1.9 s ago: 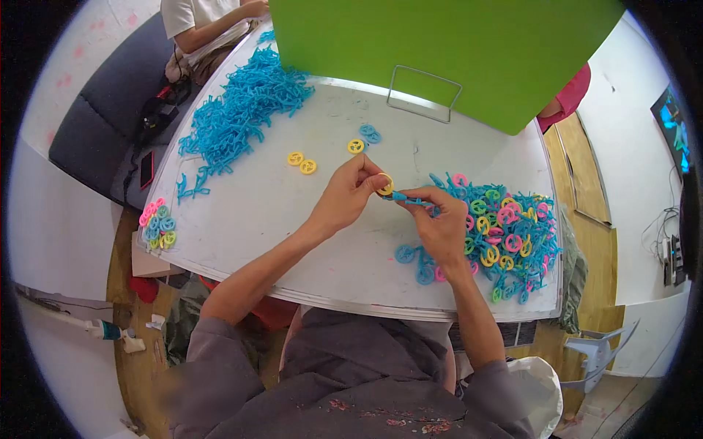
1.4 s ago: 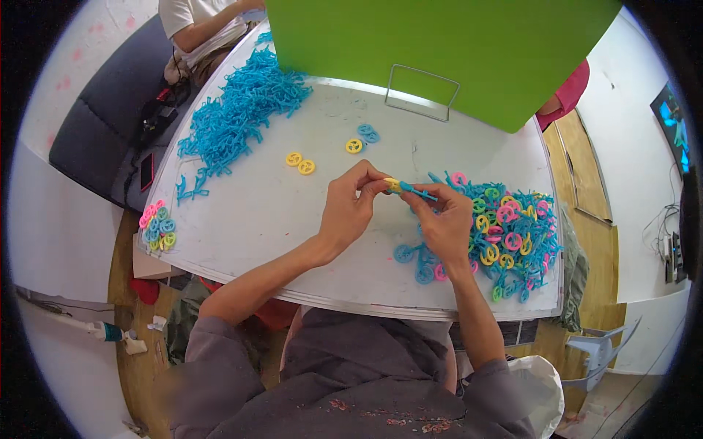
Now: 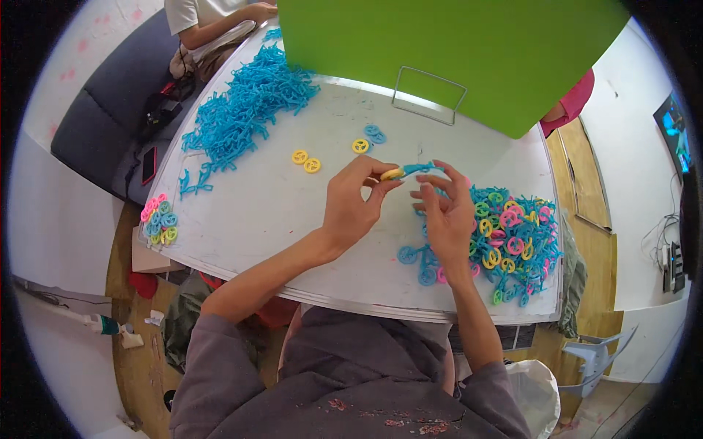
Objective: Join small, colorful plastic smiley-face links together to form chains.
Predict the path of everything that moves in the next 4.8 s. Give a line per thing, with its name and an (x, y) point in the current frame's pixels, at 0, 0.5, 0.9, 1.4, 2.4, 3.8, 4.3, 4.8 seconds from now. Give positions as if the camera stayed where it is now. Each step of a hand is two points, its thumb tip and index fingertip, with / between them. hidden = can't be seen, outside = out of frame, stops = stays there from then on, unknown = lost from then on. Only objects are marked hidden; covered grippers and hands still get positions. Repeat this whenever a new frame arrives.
yellow plastic wheel link: (391, 173) hidden hidden hidden hidden (406, 221) (391, 224) (374, 226)
blue plastic connector: (417, 168) (446, 182) (441, 189) (436, 193) (422, 197) (415, 205) (415, 195) (394, 207)
yellow plastic wheel link: (312, 165) (314, 164) (324, 175) (396, 181) (394, 191) (403, 191) (395, 192) (384, 198)
left hand: (395, 186)/(397, 173) (315, 164)/(314, 155) (324, 175)/(320, 166) (390, 176)/(391, 176) (390, 189)/(388, 188) (398, 187)/(400, 181) (391, 187)/(396, 184) (390, 184)/(394, 186)
right hand: (422, 187)/(429, 169) (433, 183)/(433, 173) (423, 190)/(423, 174) (418, 194)/(416, 183) (405, 195)/(406, 192) (412, 192)/(410, 190) (407, 196)/(410, 188) (403, 214)/(396, 186)

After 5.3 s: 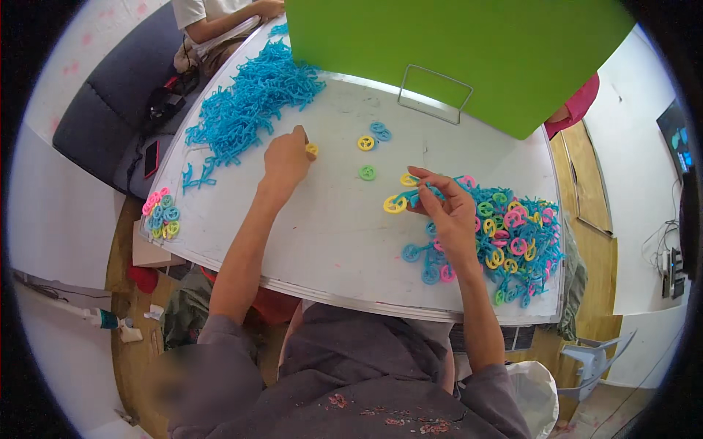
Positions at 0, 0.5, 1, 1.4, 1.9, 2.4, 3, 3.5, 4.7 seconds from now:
yellow plastic wheel link: (394, 204) (426, 191) hidden hidden hidden hidden hidden hidden hidden
blue plastic connector: (418, 195) (447, 184) hidden hidden hidden hidden hidden hidden hidden
yellow plastic wheel link: (410, 180) (437, 205) hidden hidden hidden hidden hidden hidden hidden
yellow plastic wheel link: (311, 150) (335, 154) (334, 157) (341, 168) stops
blue plastic connector: hidden hidden hidden hidden hidden (349, 138) (389, 184) (482, 155) (415, 181)
left hand: (308, 156)/(300, 144) (336, 152)/(329, 147) (332, 155)/(326, 151) (306, 132)/(300, 119) (275, 135)/(277, 120) (321, 137)/(338, 124) (378, 177)/(386, 180) (399, 191)/(404, 171) (358, 178)/(364, 163)
right hand: (420, 190)/(416, 182) (449, 186)/(456, 161) (518, 200)/(525, 197) (474, 198)/(481, 186) (418, 191)/(419, 189) (415, 187)/(416, 175) (403, 197)/(403, 183) (482, 162)/(473, 157) (424, 175)/(416, 160)

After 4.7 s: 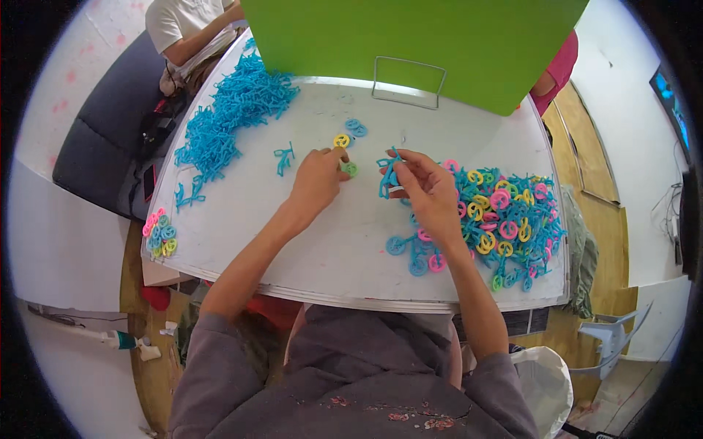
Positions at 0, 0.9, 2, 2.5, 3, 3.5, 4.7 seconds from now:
yellow plastic wheel link: (342, 140) (385, 171) (375, 169) (375, 172) (379, 169) (381, 172) (370, 162)
blue plastic connector: (390, 172) (402, 163) (400, 171) (398, 174) (400, 176) (399, 176) (398, 156)
left hand: (342, 176)/(345, 161) (384, 172)/(387, 168) (376, 172)/(379, 170) (370, 173)/(376, 171) (367, 167)/(372, 164) (362, 172)/(367, 168) (370, 169)/(369, 157)
right hand: (398, 166)/(389, 151) (405, 173)/(407, 139) (403, 177)/(400, 167) (395, 179)/(395, 174) (393, 181)/(399, 177) (397, 174)/(392, 178) (395, 171)/(407, 145)

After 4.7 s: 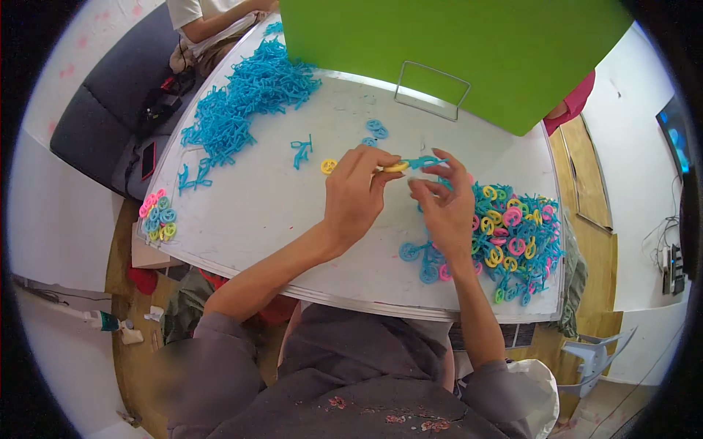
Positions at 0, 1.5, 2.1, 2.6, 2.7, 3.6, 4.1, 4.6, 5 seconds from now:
yellow plastic wheel link: (328, 166) (404, 185) (404, 194) (402, 180) (402, 176) (391, 177) (394, 173) (393, 178) (392, 183)
yellow plastic wheel link: (395, 167) hidden hidden hidden hidden (414, 211) (402, 210) (398, 212) (396, 213)
blue plastic connector: (423, 164) (430, 182) (433, 202) (428, 183) (431, 180) (422, 187) (410, 186) (406, 194) (402, 197)
left hand: (393, 173)/(394, 162) (407, 176)/(406, 182) (408, 179)/(406, 188) (400, 169)/(403, 179) (399, 168)/(400, 177) (391, 176)/(390, 178) (393, 167)/(397, 164) (389, 169)/(399, 164) (380, 175)/(395, 164)
right hand: (418, 178)/(431, 154) (416, 184)/(415, 176) (413, 197)/(409, 187) (415, 183)/(417, 175) (416, 181)/(417, 174) (406, 184)/(409, 178) (407, 187)/(412, 175) (404, 188)/(408, 180) (402, 190)/(406, 185)

